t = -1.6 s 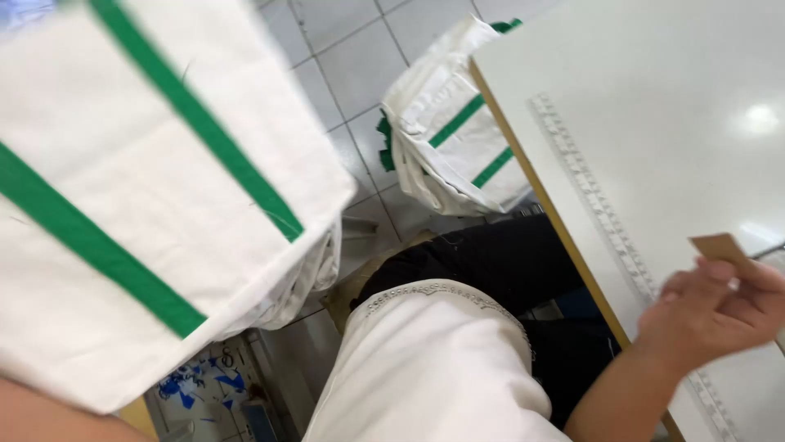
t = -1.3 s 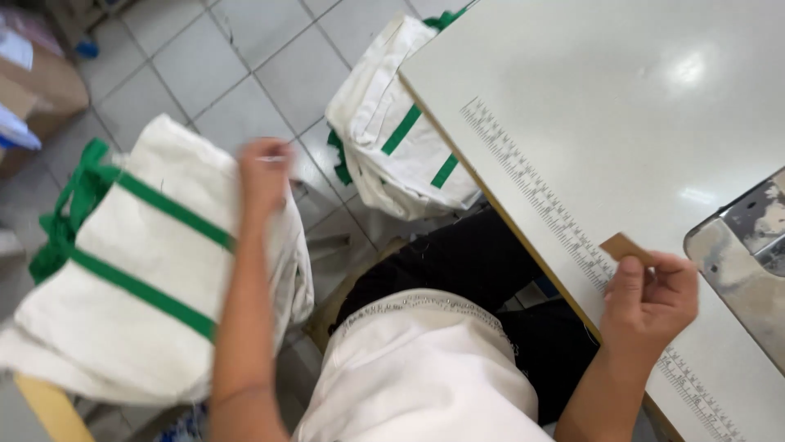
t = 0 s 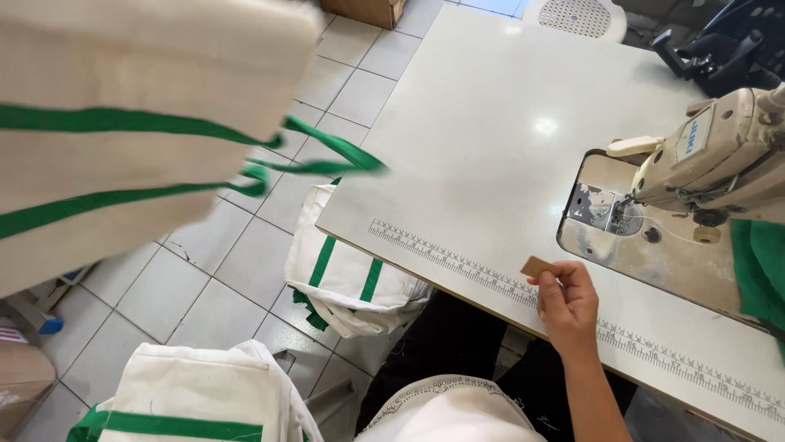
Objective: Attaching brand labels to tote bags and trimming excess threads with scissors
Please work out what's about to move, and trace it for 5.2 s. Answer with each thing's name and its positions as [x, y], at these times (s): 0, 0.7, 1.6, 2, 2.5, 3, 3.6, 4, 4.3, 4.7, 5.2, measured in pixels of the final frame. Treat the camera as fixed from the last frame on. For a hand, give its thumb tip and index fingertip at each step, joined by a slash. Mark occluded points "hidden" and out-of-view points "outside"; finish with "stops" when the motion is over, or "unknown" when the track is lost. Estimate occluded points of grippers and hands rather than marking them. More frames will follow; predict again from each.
white tote bag with green handles: [153, 166] [423, 190] [417, 180] [404, 192] [405, 190] [407, 194] [402, 197] [402, 187] stops
small brown rectangular label: [537, 268] [705, 337] [580, 293] [579, 293] [572, 300] [576, 297] [512, 233] [516, 234] [516, 230] hidden hidden
right hand: [550, 274]/[545, 273] [718, 347]/[709, 344] [592, 300]/[592, 304] [587, 302]/[594, 302] [583, 312]/[591, 310] [586, 301]/[587, 302] [518, 231]/[520, 227] [521, 237]/[525, 237] [518, 229]/[517, 224] [516, 243]/[514, 232] [514, 237]/[508, 230]

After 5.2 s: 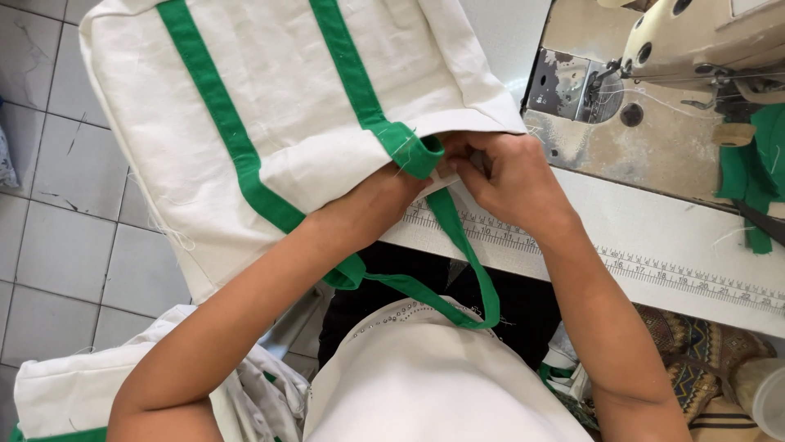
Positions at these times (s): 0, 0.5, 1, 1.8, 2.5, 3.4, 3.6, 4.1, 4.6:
small orange marking chalk: hidden hidden hidden [526, 212] [493, 218] hidden hidden [478, 151] hidden
left hand: [423, 178]/[422, 164] [406, 190]/[431, 161] [417, 196]/[437, 171] [421, 198]/[446, 161] [425, 203]/[445, 164] [429, 204]/[454, 167] [432, 210]/[455, 174] [427, 214]/[445, 179] [418, 209]/[440, 176]
right hand: [457, 162]/[448, 154] [454, 164]/[449, 151] [454, 164]/[453, 157] [524, 228]/[542, 193] [489, 183]/[511, 159] [476, 158]/[481, 156] [474, 152]/[477, 159] [491, 154]/[488, 147] [456, 168]/[460, 145]

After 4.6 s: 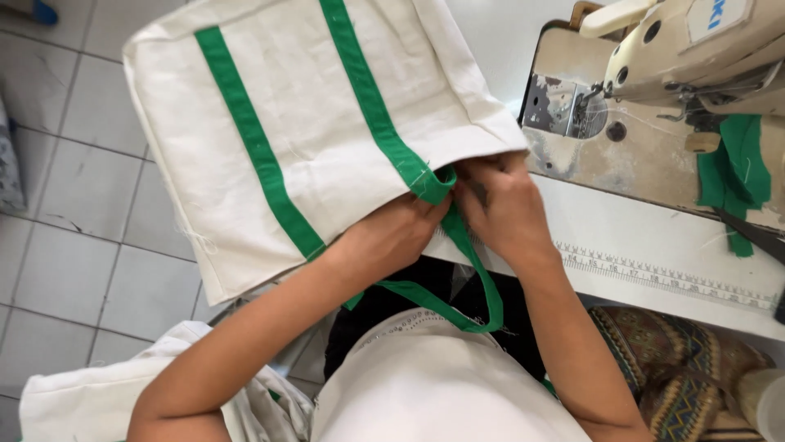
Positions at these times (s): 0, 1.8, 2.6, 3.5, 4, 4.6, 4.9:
white tote bag with green handles: [313, 117] [314, 129] [308, 120] [324, 121] [311, 113] [313, 104] [315, 101]
small brown rectangular label: hidden hidden hidden [469, 131] [423, 141] [423, 147] [430, 149]
small orange marking chalk: hidden [500, 206] hidden hidden hidden hidden [469, 145]
left hand: [427, 219]/[446, 188] [614, 376]/[598, 413] [413, 214]/[417, 202] [413, 182]/[432, 157] [414, 202]/[434, 159] [396, 192]/[417, 158] [409, 157]/[373, 135]
right hand: [460, 182]/[463, 162] [476, 178]/[466, 158] [476, 174]/[466, 162] [475, 134]/[469, 123] [431, 132]/[429, 129] [425, 143]/[428, 135] [435, 145]/[438, 142]

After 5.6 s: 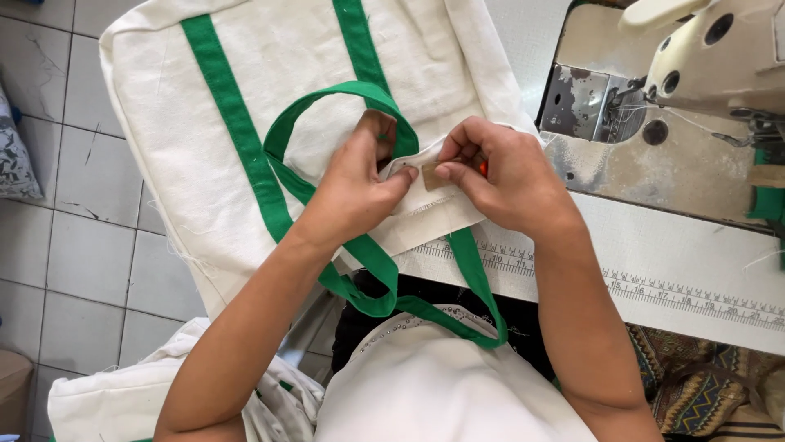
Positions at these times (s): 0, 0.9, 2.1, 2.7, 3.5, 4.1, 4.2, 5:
white tote bag with green handles: [307, 129] [312, 130] [300, 133] [301, 129] [315, 135] [359, 180] [357, 175] [351, 165]
small brown rectangular label: [435, 176] [430, 166] [432, 167] [438, 166] [444, 183] [421, 197] [417, 200] [382, 224]
small orange marking chalk: [483, 167] hidden [452, 160] [505, 143] hidden hidden hidden hidden
left hand: [410, 166]/[398, 132] [435, 194]/[433, 163] [430, 224]/[437, 172] [437, 221]/[442, 171] [350, 298]/[312, 219] [365, 193]/[332, 235] [370, 228]/[338, 240] [330, 267]/[338, 257]
right hand: [442, 170]/[446, 160] [435, 165]/[443, 152] [456, 151]/[454, 143] [508, 144]/[499, 131] [455, 184]/[461, 172] [470, 252]/[460, 248] [393, 261]/[383, 264] [389, 212]/[387, 229]

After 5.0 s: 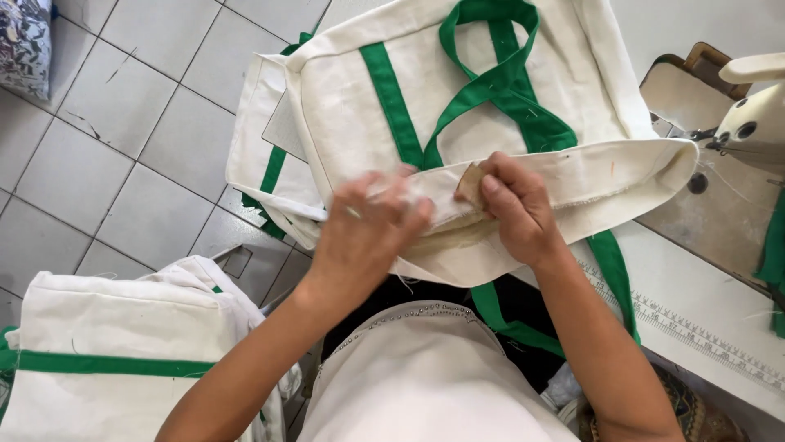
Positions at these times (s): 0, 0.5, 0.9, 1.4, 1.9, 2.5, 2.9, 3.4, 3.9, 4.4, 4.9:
small brown rectangular label: [472, 184] [378, 130] [418, 119] [420, 135] [426, 167] [431, 212] [407, 218] [406, 208] [401, 205] stops
small orange marking chalk: hidden hidden hidden hidden [475, 167] [482, 189] [466, 205] [456, 214] [455, 204] [454, 194] [453, 183]
left hand: [409, 212]/[425, 203] [415, 250]/[428, 210] [371, 245]/[382, 233] [413, 240]/[409, 191] [386, 223]/[391, 201] [398, 204]/[410, 205] [398, 201]/[407, 209] [394, 205]/[404, 202] [411, 220]/[425, 207] [395, 268]/[382, 229] [402, 264]/[393, 211]
right hand: [487, 174]/[472, 192] [395, 126]/[392, 141] [425, 116]/[421, 138] [435, 139]/[430, 153] [438, 161]/[437, 154] [438, 205]/[443, 194] [418, 209]/[426, 203] [413, 208]/[429, 200] [426, 218]/[423, 217] [419, 222]/[405, 204] [470, 183]/[452, 182]

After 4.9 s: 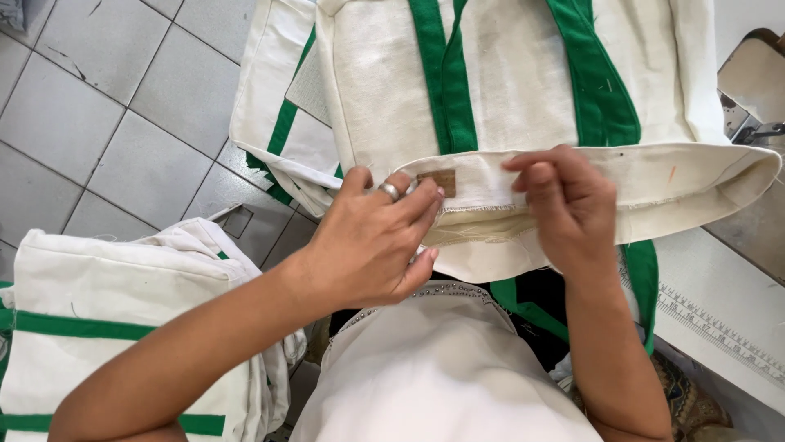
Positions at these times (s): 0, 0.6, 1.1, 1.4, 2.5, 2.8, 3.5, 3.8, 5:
white tote bag with green handles: [521, 104] [511, 105] [510, 102] [508, 102] [606, 16] [587, 29] [592, 37] [604, 33] [588, 41]
small brown rectangular label: [439, 184] [439, 188] [440, 192] [440, 194] [609, 99] [585, 135] [655, 129] [584, 135] [600, 177]
small orange marking chalk: [507, 166] hidden hidden hidden hidden [601, 161] [621, 179] hidden hidden
left hand: [441, 253]/[433, 192] [437, 183]/[451, 166] [416, 180]/[461, 152] [415, 189]/[461, 154] [537, 89]/[525, 92] [493, 213]/[503, 178] [473, 143]/[489, 123] [439, 131]/[455, 111] [474, 159]/[467, 146]
right hand: [529, 167]/[504, 164] [443, 206]/[452, 205] [429, 187]/[435, 208] [456, 197]/[458, 194] [575, 86]/[595, 94] [551, 132]/[558, 135] [667, 128]/[609, 120] [581, 140]/[581, 126] [746, 280]/[735, 243]

